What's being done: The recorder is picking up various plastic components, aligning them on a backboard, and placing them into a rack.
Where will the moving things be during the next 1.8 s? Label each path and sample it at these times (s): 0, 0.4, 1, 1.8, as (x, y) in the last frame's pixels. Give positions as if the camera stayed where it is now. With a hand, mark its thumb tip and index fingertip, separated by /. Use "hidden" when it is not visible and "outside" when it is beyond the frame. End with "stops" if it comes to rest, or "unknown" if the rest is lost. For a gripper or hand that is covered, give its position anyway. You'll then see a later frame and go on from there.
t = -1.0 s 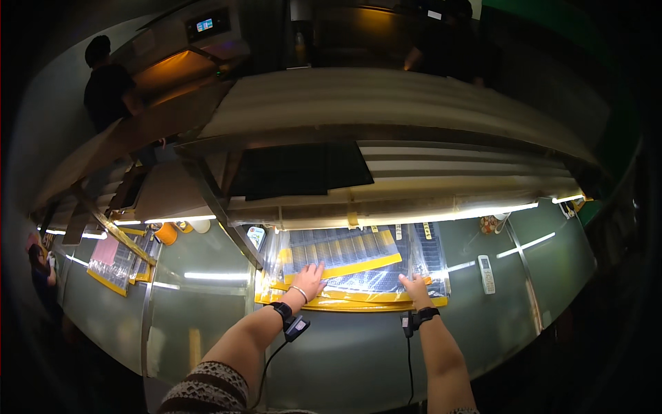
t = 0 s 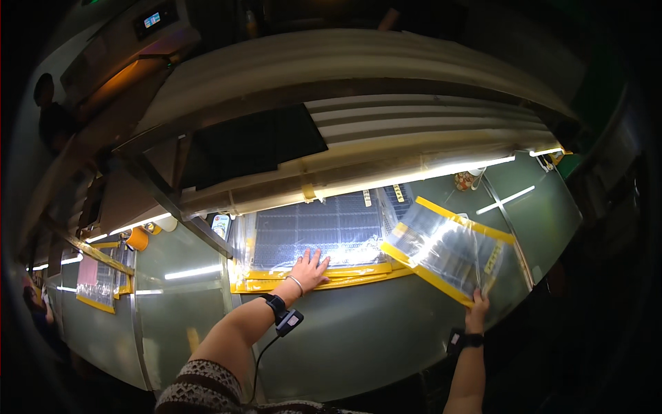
small clear film sheet with yellow taped edges: (448, 249) (456, 271) (450, 277) (367, 237)
large dark film sheet with yellow taped edge: (316, 234) (316, 234) (318, 236) (274, 245)
left hand: (327, 278)/(328, 258) (326, 274)/(325, 256) (320, 270)/(323, 255) (309, 252)/(313, 241)
right hand: (477, 289)/(477, 285) (477, 313)/(476, 310) (473, 320)/(472, 318) (407, 249)/(407, 246)

